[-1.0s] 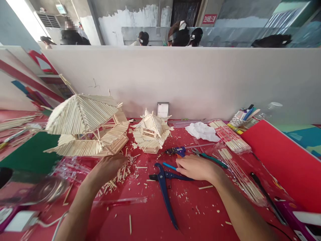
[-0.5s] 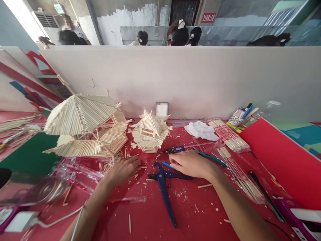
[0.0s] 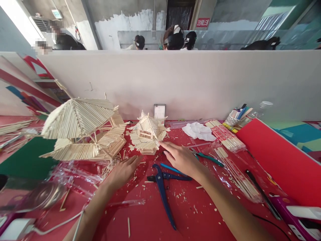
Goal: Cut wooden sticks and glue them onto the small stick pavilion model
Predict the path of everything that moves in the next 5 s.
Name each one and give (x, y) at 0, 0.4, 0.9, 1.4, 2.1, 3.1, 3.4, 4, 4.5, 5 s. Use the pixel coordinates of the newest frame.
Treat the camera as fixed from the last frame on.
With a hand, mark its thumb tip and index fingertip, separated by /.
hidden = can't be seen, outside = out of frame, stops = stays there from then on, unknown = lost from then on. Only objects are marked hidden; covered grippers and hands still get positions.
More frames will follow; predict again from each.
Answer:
short wooden stick: (142, 163) (141, 163) (140, 163) (139, 163) (131, 194) (150, 197) (149, 195) (137, 211) (143, 200) (137, 224)
left hand: (132, 165)/(142, 157) (132, 159)/(135, 151) (133, 159)/(133, 159) (135, 165)/(139, 163) (140, 171)/(139, 174) (122, 165)/(127, 167) (117, 163)/(125, 165) (136, 170)/(141, 161) (139, 170)/(142, 169) (137, 171)/(144, 171)
right hand: (166, 152)/(156, 142) (160, 159)/(149, 144) (158, 161)/(149, 147) (156, 163)/(153, 165) (146, 171)/(146, 173) (156, 167)/(154, 168) (158, 166)/(155, 167) (149, 177)/(149, 178) (152, 173)/(152, 174) (150, 181)/(153, 181)

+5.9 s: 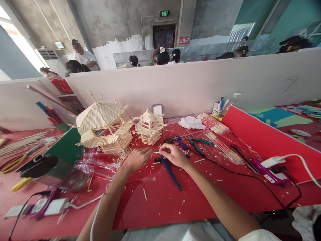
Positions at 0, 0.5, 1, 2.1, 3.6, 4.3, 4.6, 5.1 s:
left hand: (148, 155)/(152, 154) (147, 154)/(150, 154) (147, 155)/(151, 156) (157, 156)/(160, 151) (144, 149)/(147, 149) (135, 153)/(146, 145) (138, 148)/(146, 144) (137, 151)/(147, 145)
right hand: (159, 152)/(160, 154) (159, 154)/(163, 157) (159, 154)/(161, 155) (158, 150)/(160, 152) (170, 143)/(169, 144) (166, 143)/(163, 145) (165, 145)/(162, 146) (167, 145)/(165, 146)

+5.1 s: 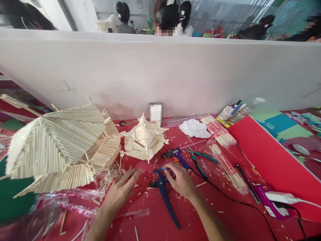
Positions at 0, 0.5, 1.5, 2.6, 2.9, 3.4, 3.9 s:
dark blue cutter: (161, 183) (161, 183) (161, 183) (161, 183) (172, 188) (163, 187) (160, 185)
short wooden stick: hidden (138, 171) (147, 171) (149, 171) (145, 179) (150, 183) (148, 180)
left hand: (126, 180)/(140, 171) (137, 176)/(139, 168) (149, 165)/(145, 161) (151, 165)/(146, 161) (147, 175)/(145, 170) (151, 189)/(152, 177) (150, 186)/(151, 177)
right hand: (166, 170)/(163, 171) (158, 190)/(159, 177) (163, 191)/(157, 173) (162, 195)/(162, 174) (173, 193)/(166, 177) (166, 192)/(156, 185) (161, 189)/(156, 186)

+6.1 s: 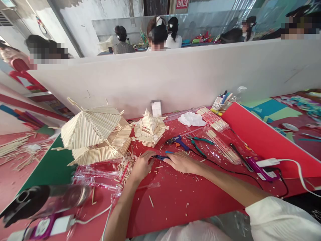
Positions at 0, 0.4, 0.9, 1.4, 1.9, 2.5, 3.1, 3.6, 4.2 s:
dark blue cutter: hidden (163, 157) (163, 157) (164, 157) (169, 160) stops
blue hot glue gun: (177, 140) (177, 140) (177, 140) (177, 140) (177, 140) (177, 140) (179, 139) (186, 141) (174, 133)
short wooden stick: hidden hidden hidden hidden hidden hidden (150, 153) (150, 143) (149, 144)
left hand: (153, 159)/(159, 155) (153, 159)/(158, 156) (153, 160)/(159, 156) (153, 159)/(159, 156) (147, 158)/(154, 156) (148, 155)/(153, 154) (149, 153)/(150, 152) (148, 146)/(149, 143) (147, 146)/(148, 144)

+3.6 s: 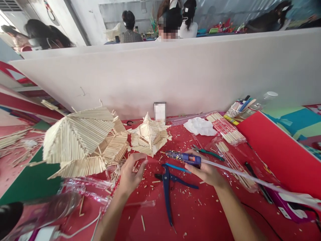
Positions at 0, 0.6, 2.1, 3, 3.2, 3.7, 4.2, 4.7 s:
blue hot glue gun: (191, 159) (177, 148) stops
left hand: (144, 161)/(145, 158) (144, 160)/(145, 157) (147, 159)/(148, 157) stops
right hand: (184, 163)/(184, 158) (169, 153)/(176, 157) (169, 153)/(177, 157) (170, 154)/(177, 157) (170, 154)/(177, 156) (170, 154)/(178, 157) (170, 154)/(175, 156) (171, 155)/(177, 158)

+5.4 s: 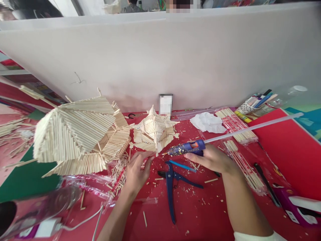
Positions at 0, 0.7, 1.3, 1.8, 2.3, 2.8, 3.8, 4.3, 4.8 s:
dark blue cutter: (170, 175) (170, 175) (170, 175) (170, 175) (170, 175) (170, 175) (170, 175) (178, 173) (179, 173)
blue hot glue gun: (192, 147) (193, 152) (182, 151) stops
short wooden stick: hidden hidden (158, 179) (146, 169) (150, 160) (150, 161) (155, 159) stops
left hand: (150, 157)/(153, 155) (139, 161)/(143, 161) (154, 177)/(155, 179) (145, 173)/(148, 165) (152, 166)/(150, 154) (152, 166)/(149, 156) (156, 165)/(155, 155) stops
right hand: (184, 155)/(187, 159) (191, 161)/(194, 163) (185, 157)/(186, 152) (185, 157)/(186, 153) (185, 154)/(186, 153) (169, 180)/(175, 169) (166, 191)/(170, 169) (186, 185)/(177, 170) (180, 181)/(169, 169)

